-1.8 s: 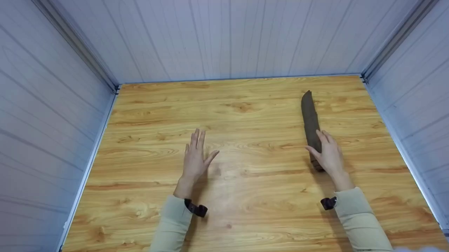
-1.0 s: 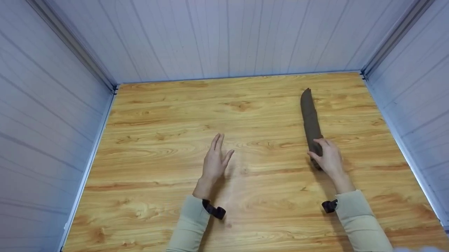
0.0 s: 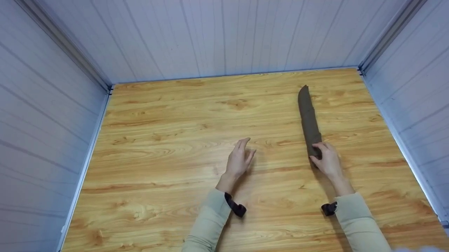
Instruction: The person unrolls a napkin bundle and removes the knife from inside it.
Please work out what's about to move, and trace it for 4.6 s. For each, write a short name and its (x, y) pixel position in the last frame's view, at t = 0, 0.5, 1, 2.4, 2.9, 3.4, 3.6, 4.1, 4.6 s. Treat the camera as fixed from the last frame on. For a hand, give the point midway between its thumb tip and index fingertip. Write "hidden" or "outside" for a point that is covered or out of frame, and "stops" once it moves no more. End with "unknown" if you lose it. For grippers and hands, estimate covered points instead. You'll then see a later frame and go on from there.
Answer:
dark brown cloth napkin: (309, 124) (310, 125) (310, 124) (311, 129) (312, 131) (314, 133) stops
left hand: (250, 143) (268, 144) (276, 144) (300, 149) (307, 148) (316, 152) stops
right hand: (310, 150) (310, 151) (311, 150) (328, 146) (336, 146) (342, 148) (345, 150) (354, 150) (348, 149)

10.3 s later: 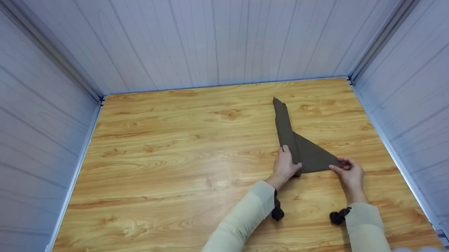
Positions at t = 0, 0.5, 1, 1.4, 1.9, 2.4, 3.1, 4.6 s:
dark brown cloth napkin: (295, 143) (293, 144) (289, 144) (289, 144) (289, 144) (288, 144) (284, 145) (281, 145)
left hand: (293, 156) (286, 156) (278, 157) (280, 156) (283, 154) (277, 154) (265, 155) (260, 152)

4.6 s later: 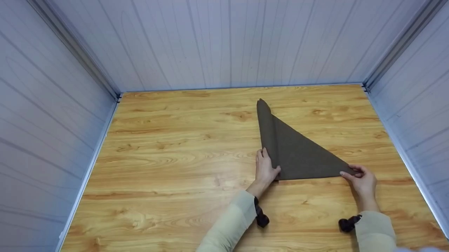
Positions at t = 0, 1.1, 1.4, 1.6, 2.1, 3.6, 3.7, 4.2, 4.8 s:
dark brown cloth napkin: (291, 148) (285, 149) (286, 149) (286, 150) (283, 149) (280, 149) (280, 149) (277, 149) (275, 149)
silver table knife: hidden hidden hidden hidden hidden (245, 126) (244, 126) (242, 127) (235, 131)
left hand: (269, 155) (254, 153) (261, 153) (260, 154) (251, 153) (249, 154) (247, 153) (237, 153) (231, 152)

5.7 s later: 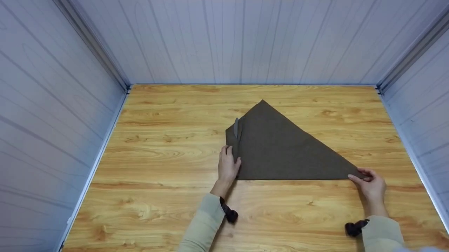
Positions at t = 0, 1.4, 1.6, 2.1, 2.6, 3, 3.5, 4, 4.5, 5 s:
dark brown cloth napkin: (280, 148) (276, 149) (276, 149) (273, 149) stops
silver table knife: (236, 131) (227, 136) (227, 137) (220, 139) (218, 140) (218, 141) (216, 141) (205, 143) stops
left hand: (233, 151) (227, 154) (223, 155) (212, 153) (213, 156) (217, 158) (210, 159) (199, 158) (199, 160) (203, 164)

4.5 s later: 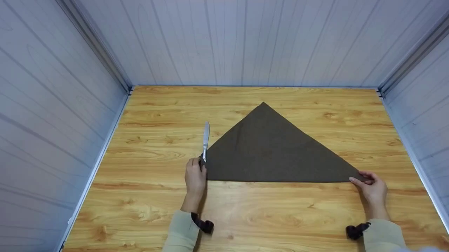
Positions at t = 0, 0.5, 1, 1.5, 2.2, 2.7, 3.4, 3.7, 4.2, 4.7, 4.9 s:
left hand: (200, 161) (203, 165) (193, 164) (186, 166) (189, 168) (177, 169) (175, 169) (177, 166) (189, 162) stops

